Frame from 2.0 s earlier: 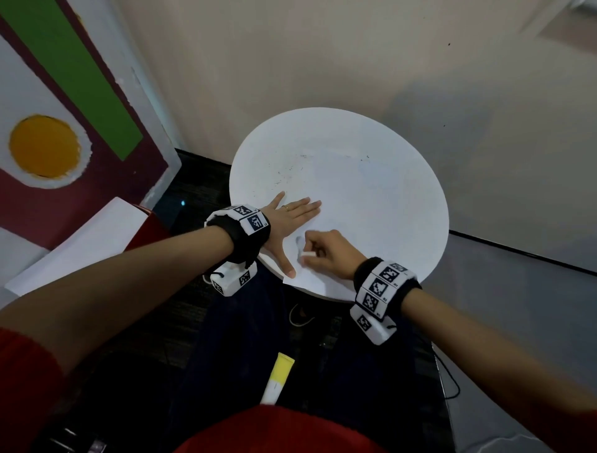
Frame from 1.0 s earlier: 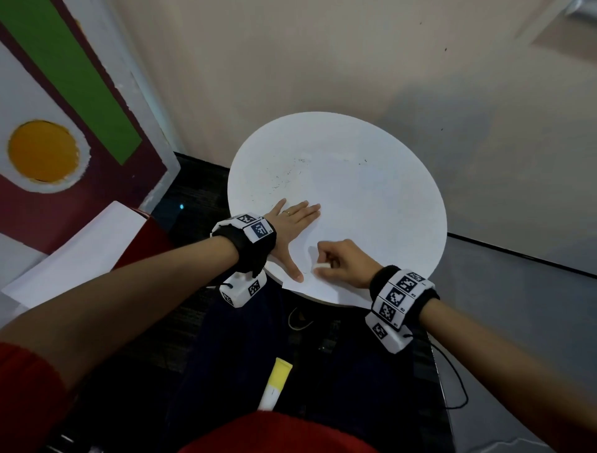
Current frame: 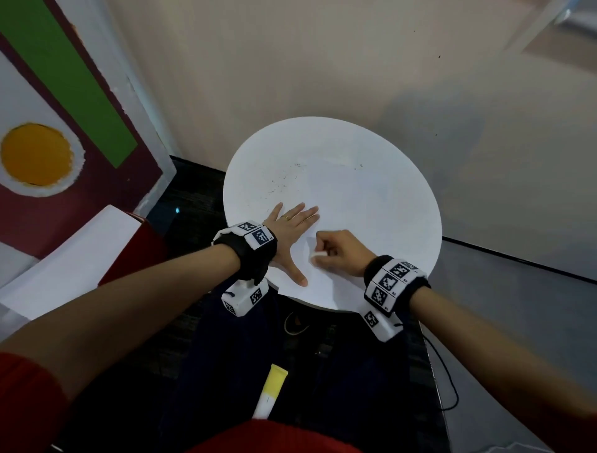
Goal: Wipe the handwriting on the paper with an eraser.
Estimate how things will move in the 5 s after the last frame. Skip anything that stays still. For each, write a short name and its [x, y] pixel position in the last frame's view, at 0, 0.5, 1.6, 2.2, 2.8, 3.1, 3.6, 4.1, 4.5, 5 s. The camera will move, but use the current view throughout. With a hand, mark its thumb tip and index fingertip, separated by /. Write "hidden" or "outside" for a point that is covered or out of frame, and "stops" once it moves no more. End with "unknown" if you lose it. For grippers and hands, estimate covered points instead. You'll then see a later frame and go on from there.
small white eraser: [319, 254] [316, 239] [317, 258] [367, 235] [329, 240] [322, 248] [322, 250] [325, 253] [324, 242] [318, 238]
left hand: [306, 285]/[317, 213] [306, 285]/[317, 212] [307, 285]/[316, 212] [342, 295]/[356, 262] [313, 273]/[316, 212] [312, 275]/[317, 213] [312, 275]/[319, 214] [312, 281]/[325, 221] [313, 281]/[317, 211] [313, 281]/[318, 213]
right hand: [313, 258]/[323, 255] [311, 245]/[319, 242] [311, 260]/[323, 258] [361, 233]/[365, 236] [324, 242]/[334, 242] [316, 251]/[326, 248] [315, 251]/[326, 249] [319, 255]/[329, 254] [318, 246]/[330, 244] [315, 242]/[318, 239]

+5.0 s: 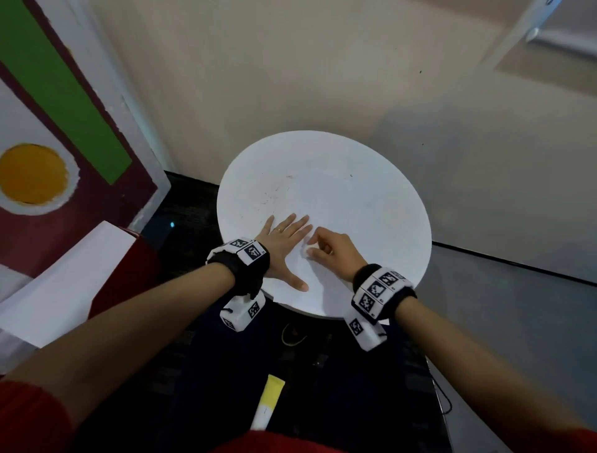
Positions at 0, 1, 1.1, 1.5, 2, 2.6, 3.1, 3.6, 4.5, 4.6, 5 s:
small white eraser: [311, 248] [319, 273] [319, 289] [323, 265] [326, 258] [345, 238] [349, 244] [323, 250] [327, 240] [327, 243] [332, 276]
left hand: [307, 289]/[310, 223] [304, 299]/[320, 233] [303, 300]/[320, 235] [302, 300]/[322, 237] [304, 300]/[320, 233] [307, 300]/[317, 230] [300, 260]/[279, 231] [316, 284]/[312, 222] [315, 286]/[322, 228] [315, 286]/[321, 229] [311, 295]/[326, 234]
right hand: [308, 251]/[310, 249] [318, 282]/[325, 275] [316, 293]/[323, 285] [321, 274]/[327, 267] [326, 266]/[330, 261] [339, 244]/[349, 242] [346, 246]/[354, 246] [321, 257]/[329, 251] [325, 247]/[333, 244] [326, 250]/[334, 246] [328, 281]/[338, 276]

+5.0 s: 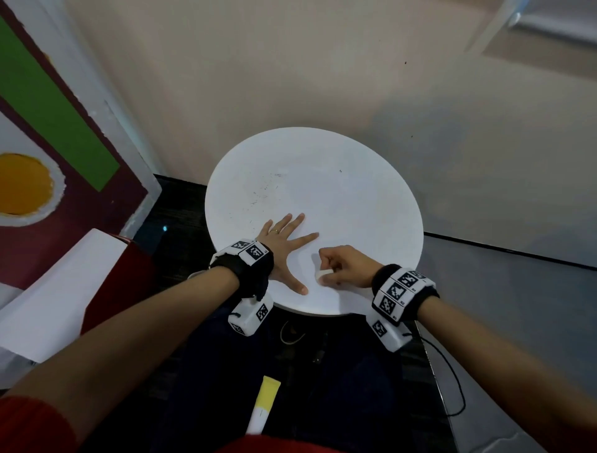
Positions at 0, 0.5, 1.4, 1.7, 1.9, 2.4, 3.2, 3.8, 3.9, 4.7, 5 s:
small white eraser: [324, 273] [317, 282] [312, 286] [324, 288] [325, 272] [315, 273] [327, 252] [331, 263] [332, 258] [337, 259] [340, 256]
left hand: [304, 293]/[316, 231] [302, 297]/[316, 232] [298, 301]/[315, 231] [297, 301]/[314, 231] [297, 301]/[315, 232] [297, 301]/[315, 231] [313, 285]/[323, 224] [316, 282]/[327, 229] [319, 281]/[328, 228] [313, 290]/[329, 231] [315, 290]/[329, 229]
right hand: [320, 278]/[330, 272] [314, 287]/[324, 279] [309, 289]/[318, 283] [319, 293]/[328, 284] [321, 279]/[330, 273] [312, 281]/[321, 274] [324, 258]/[330, 252] [329, 268]/[337, 262] [330, 263]/[337, 258] [334, 265]/[343, 261] [338, 262]/[346, 258]

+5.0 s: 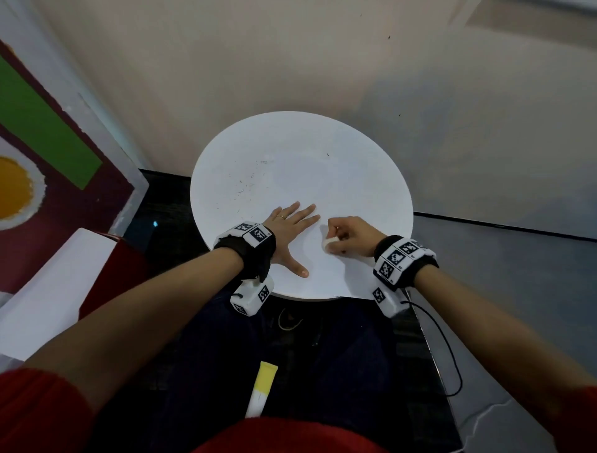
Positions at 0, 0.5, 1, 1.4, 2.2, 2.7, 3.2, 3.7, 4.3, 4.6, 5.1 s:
small white eraser: [330, 241] [324, 246] [317, 252] [322, 270] [331, 269] [358, 227] [358, 227] [363, 226] [344, 224] [317, 214] [317, 219]
left hand: [307, 276]/[318, 214] [303, 284]/[321, 224] [303, 285]/[321, 224] [303, 285]/[321, 224] [302, 286]/[322, 224] [346, 305]/[355, 275] [295, 259]/[274, 237] [293, 231]/[268, 208] [306, 235]/[294, 192] [313, 251]/[303, 194] [294, 250]/[301, 199]
right hand: [329, 247]/[336, 243] [322, 255]/[328, 250] [313, 260]/[318, 253] [318, 275]/[326, 268] [326, 275]/[335, 268] [353, 227]/[358, 228] [353, 227]/[358, 229] [358, 224]/[364, 229] [340, 228]/[350, 226] [313, 218]/[321, 215] [315, 222]/[321, 221]

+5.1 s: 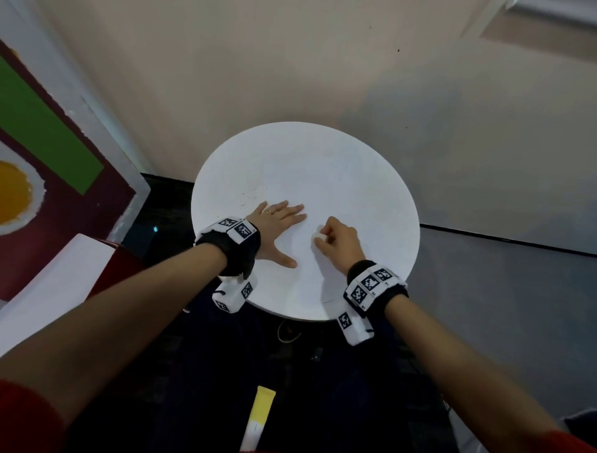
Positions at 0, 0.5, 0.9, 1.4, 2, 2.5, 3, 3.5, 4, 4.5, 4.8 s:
small white eraser: [321, 235] [322, 236] [342, 228] [329, 237] [353, 237] [352, 229] [338, 228] [340, 240] [363, 232] [354, 234] [331, 269]
left hand: [296, 267]/[305, 213] [310, 263]/[327, 213] [309, 264]/[329, 214] [312, 266]/[332, 216] [311, 267]/[332, 216] [309, 267]/[332, 216] [309, 267]/[332, 215] [307, 267]/[332, 216] [310, 261]/[325, 217] [317, 254]/[297, 214] [323, 287]/[326, 229]
right hand: [319, 238]/[325, 237] [321, 237]/[329, 237] [339, 228]/[345, 228] [327, 238]/[335, 239] [347, 236]/[356, 239] [348, 230]/[354, 232] [336, 229]/[343, 230] [338, 242]/[347, 244] [361, 229]/[368, 233] [351, 235]/[359, 238] [327, 270]/[337, 266]

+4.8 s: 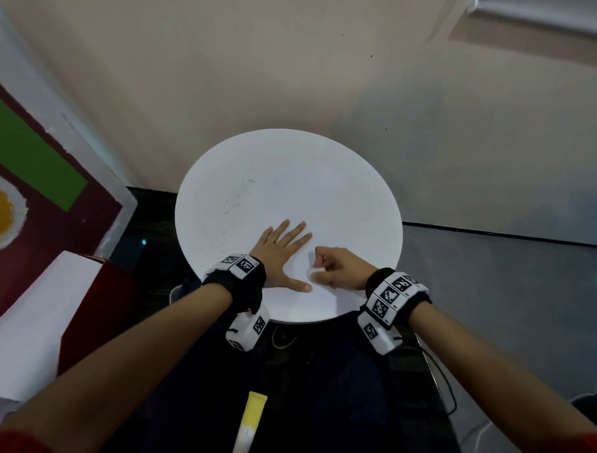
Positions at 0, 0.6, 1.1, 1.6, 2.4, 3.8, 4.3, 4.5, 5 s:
small white eraser: [316, 271] [318, 272] [320, 253] [322, 255] [325, 268] [321, 255] [315, 250] [351, 227] [348, 228]
left hand: [310, 289]/[311, 232] [308, 298]/[314, 236] [308, 299]/[316, 238] [314, 291]/[319, 231] [315, 292]/[322, 233] [315, 291]/[314, 225] [315, 290]/[313, 224] [320, 274]/[308, 221] [295, 252]/[274, 227]
right hand: [313, 272]/[322, 267] [312, 276]/[322, 272] [316, 255]/[326, 254] [319, 259]/[325, 256] [322, 271]/[333, 266] [318, 259]/[327, 255] [311, 252]/[315, 247] [349, 228]/[352, 231] [347, 228]/[351, 233]

